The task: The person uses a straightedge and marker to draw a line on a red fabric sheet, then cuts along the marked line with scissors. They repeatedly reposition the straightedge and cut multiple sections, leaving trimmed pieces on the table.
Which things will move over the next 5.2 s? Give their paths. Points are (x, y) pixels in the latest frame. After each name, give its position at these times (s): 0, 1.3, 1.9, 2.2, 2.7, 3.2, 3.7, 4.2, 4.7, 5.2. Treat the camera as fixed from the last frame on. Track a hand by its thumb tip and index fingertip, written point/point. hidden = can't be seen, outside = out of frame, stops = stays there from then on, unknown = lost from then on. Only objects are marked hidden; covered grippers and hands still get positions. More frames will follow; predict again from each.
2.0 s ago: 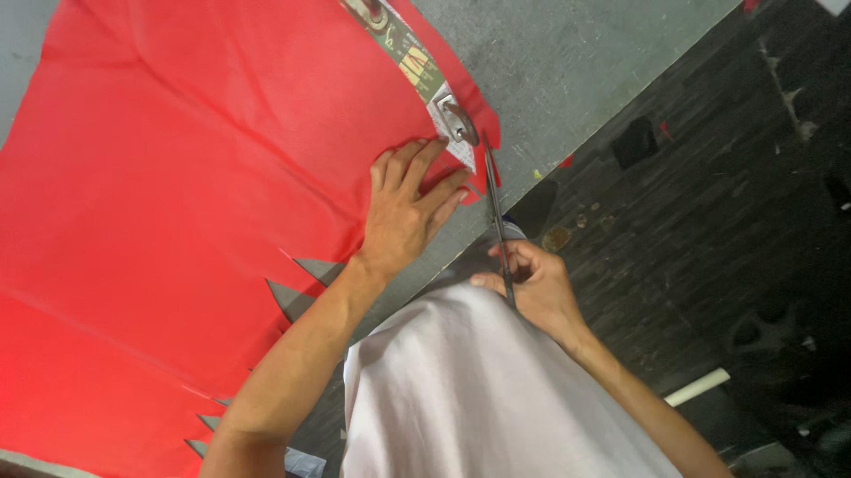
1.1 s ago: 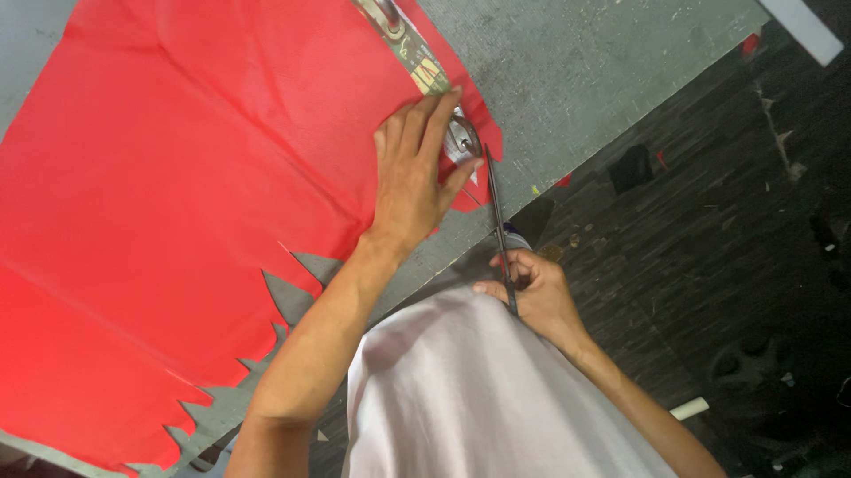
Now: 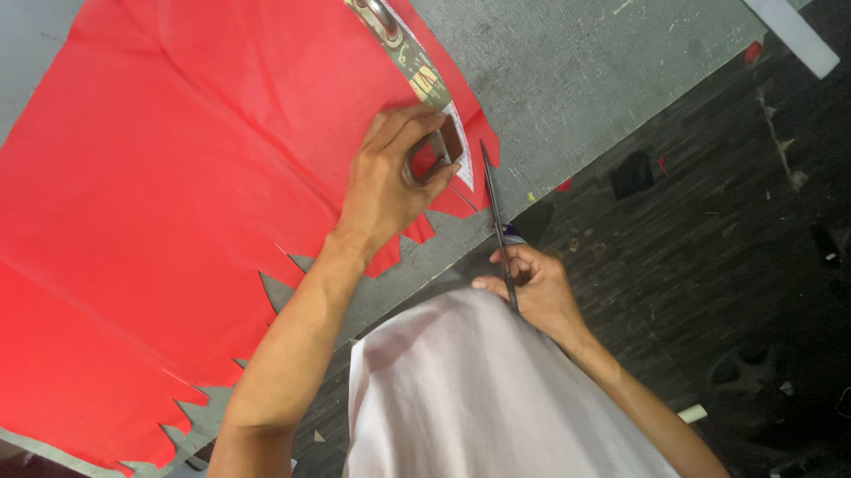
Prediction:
scissors with red and black handles: (499, 226) (507, 239) (516, 244) (528, 259) (501, 238) (500, 233) (504, 235) (509, 218) (515, 205) (517, 195)
small rusty brown padlock: (436, 150) (434, 146) (390, 154) stops
left hand: (450, 171)/(440, 117) (418, 177)/(425, 122) (469, 159)/(458, 111) (472, 175)/(460, 115) (474, 175)/(461, 112) stops
right hand: (476, 283)/(493, 265) (492, 298)/(507, 282) (501, 306)/(512, 292) (516, 321)/(524, 302) (475, 293)/(489, 272) (472, 291)/(488, 270) (477, 294)/(491, 277) (486, 278)/(501, 260) (497, 269)/(512, 248) (500, 259)/(515, 237)

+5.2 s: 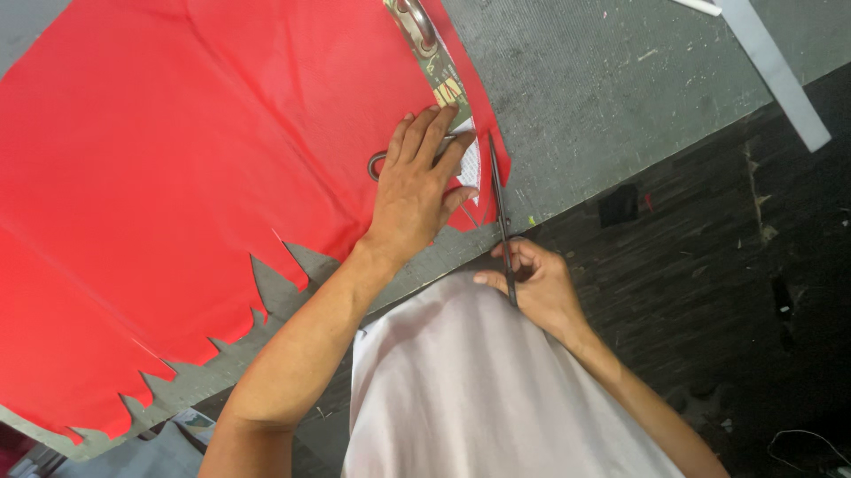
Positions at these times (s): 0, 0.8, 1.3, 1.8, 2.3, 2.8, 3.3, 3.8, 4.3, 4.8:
scissors with red and black handles: (503, 220) (507, 202) (508, 187) (508, 173) (504, 162) (503, 147) (511, 145) (508, 147) (511, 136) (506, 139)
silver padlock with yellow label: (418, 27) (418, 27) (418, 27) (418, 27) (418, 27) (418, 27) (418, 27) (418, 27) (398, 40) (390, 35)
left hand: (472, 194)/(471, 134) (473, 194)/(468, 124) (469, 196)/(466, 127) (470, 196)/(466, 128) (465, 198)/(466, 131) (467, 199)/(464, 130) (475, 185)/(452, 103) (442, 53)/outside (399, 80)/(372, 25) (432, 73)/outside
right hand: (478, 279)/(495, 260) (483, 262)/(497, 245) (485, 250)/(501, 233) (489, 238)/(503, 219) (487, 227)/(501, 208) (490, 215)/(505, 198) (499, 212)/(519, 199) (497, 211)/(515, 197) (503, 200)/(521, 187) (498, 201)/(517, 189)

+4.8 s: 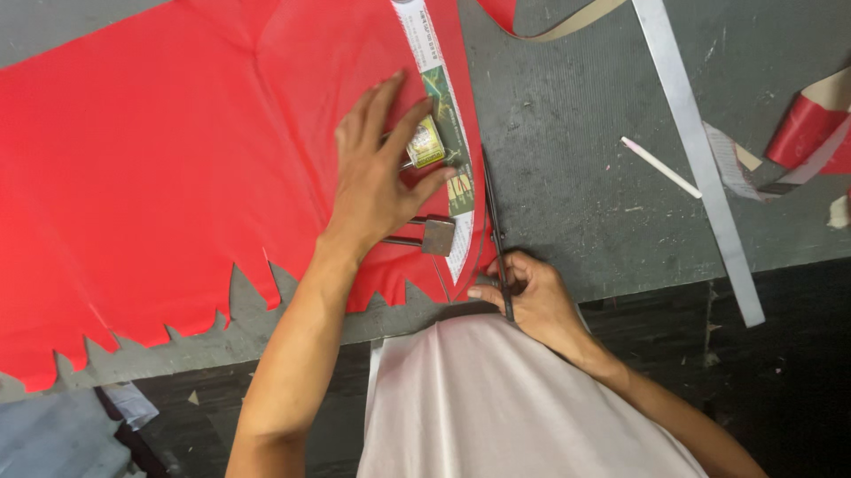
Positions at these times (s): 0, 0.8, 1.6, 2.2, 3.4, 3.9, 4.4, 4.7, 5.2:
scissors with red and black handles: (497, 236) (494, 228) (491, 213) (489, 196) (477, 157) (473, 158) (470, 158) (470, 157) (478, 145)
silver padlock with yellow label: (419, 143) (396, 139) stops
round metal weight: outside outside outside outside outside outside (379, 5) (383, 4) outside
left hand: (448, 179)/(425, 104) (450, 183)/(429, 94) (446, 186)/(422, 96) (443, 185)/(420, 94) (431, 172)/(404, 80) (379, 12)/outside outside (378, 6)/outside (388, 28)/outside
right hand: (474, 293)/(494, 283) (471, 289)/(488, 275) (469, 273)/(490, 260) (467, 257)/(486, 243) (459, 226)/(478, 213) (456, 226)/(478, 213) (451, 227)/(476, 210) (452, 223)/(472, 206) (458, 213)/(475, 195)

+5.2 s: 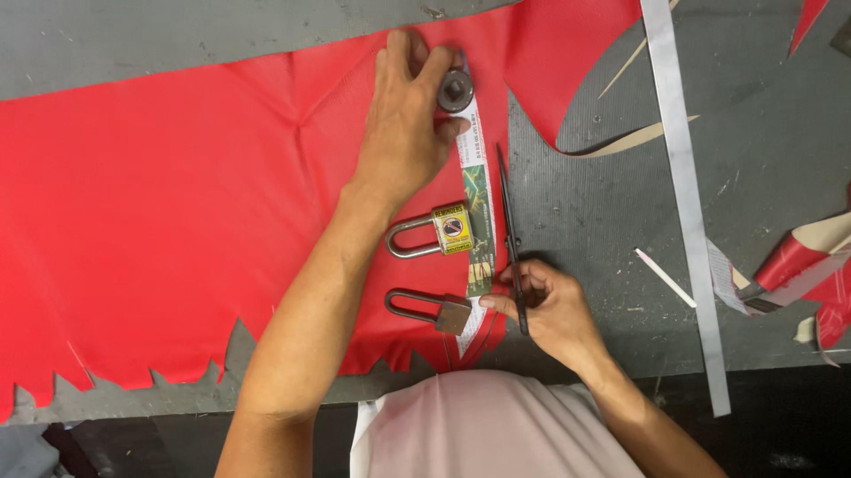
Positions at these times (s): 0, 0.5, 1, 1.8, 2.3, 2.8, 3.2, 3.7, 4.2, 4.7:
scissors with red and black handles: (512, 242) (514, 234) (526, 245) (642, 278) (651, 320) stops
small rusty brown padlock: (432, 311) (432, 311) (432, 311) (432, 311) (432, 311) (432, 311) (481, 329) (532, 342) (502, 330) (523, 329)
round metal weight: (455, 90) (449, 94) (454, 103) hidden hidden hidden (480, 150) stops
left hand: (458, 131)/(457, 64) (455, 128)/(454, 59) (467, 130)/(460, 60) (505, 270)/(512, 210) (504, 279)/(515, 218) (503, 276)/(514, 219) (503, 280)/(514, 223) (498, 284)/(513, 206) (495, 279)/(516, 201) (509, 287)/(520, 192)
right hand: (485, 302)/(500, 284) (489, 295)/(503, 284) (506, 306)/(519, 285) (624, 333)/(672, 292) (540, 340)/(558, 308) (472, 347)/(507, 298) (472, 343)/(496, 312) (510, 358)/(530, 318) (477, 344)/(505, 311) (529, 282)/(546, 257)

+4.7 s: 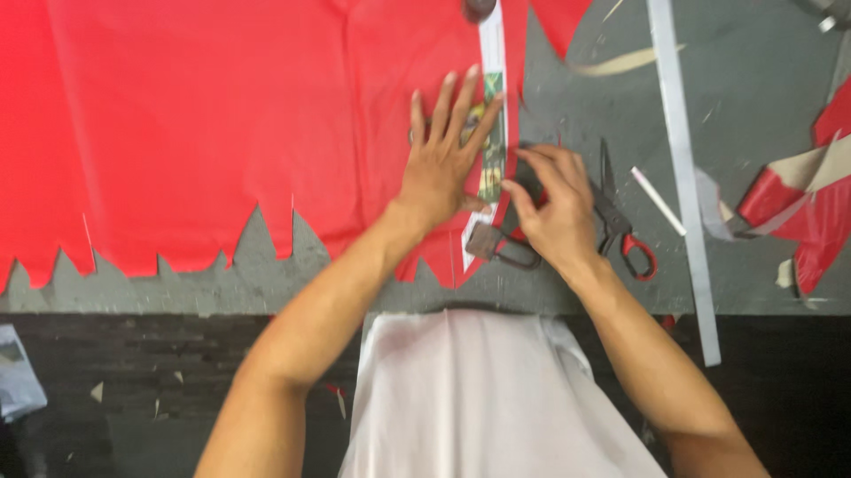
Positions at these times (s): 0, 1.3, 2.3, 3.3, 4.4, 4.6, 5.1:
scissors with red and black handles: (616, 219) (616, 219) (609, 218) (559, 219) (521, 176) (518, 173) (512, 166)
silver padlock with yellow label: (461, 126) (563, 126) (501, 175) stops
left hand: (485, 214)/(497, 98) (481, 214)/(490, 85) (472, 88)/outside (468, 49)/outside (465, 54)/outside stops
right hand: (505, 185)/(520, 147) (554, 146)/(563, 89) (599, 259)/(622, 229) (555, 279)/(552, 256) (508, 233)/(511, 226) (501, 228)/(506, 221) (491, 223)/(501, 216)

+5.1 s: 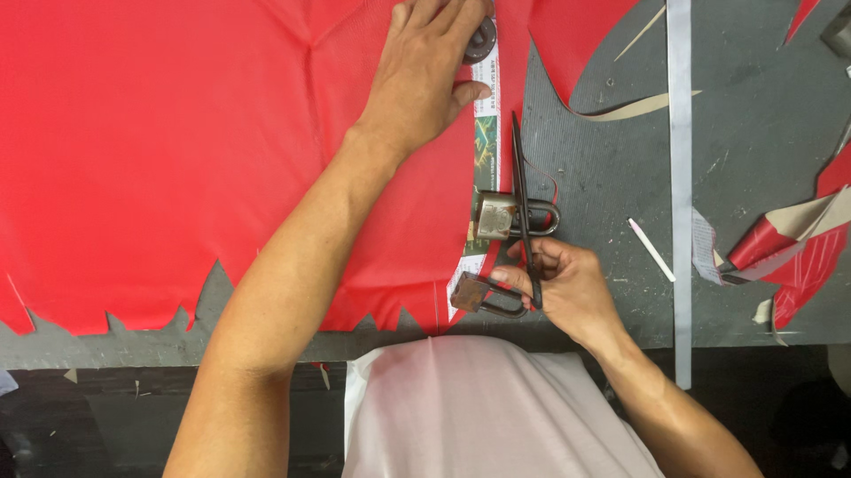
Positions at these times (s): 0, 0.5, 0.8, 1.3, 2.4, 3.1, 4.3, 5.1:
scissors with red and black handles: (524, 212) (523, 205) (523, 200) (524, 181) (523, 156) (523, 120) (524, 92) (652, 97)
red fabric offcut with beige tail: hidden hidden hidden hidden hidden hidden (596, 27) (680, 16)
left hand: (484, 92)/(489, 7) (483, 91)/(488, 8) (482, 92)/(487, 9) (485, 90)/(489, 8) (484, 103)/(494, 22) (485, 103)/(493, 17) (483, 111)/(494, 26) (480, 106)/(492, 25)
right hand: (497, 274)/(508, 263) (495, 265)/(506, 256) (493, 259)/(506, 247) (494, 243)/(507, 231) (491, 215)/(506, 206) (492, 188)/(507, 181) (487, 161)/(508, 155) (594, 172)/(648, 141)

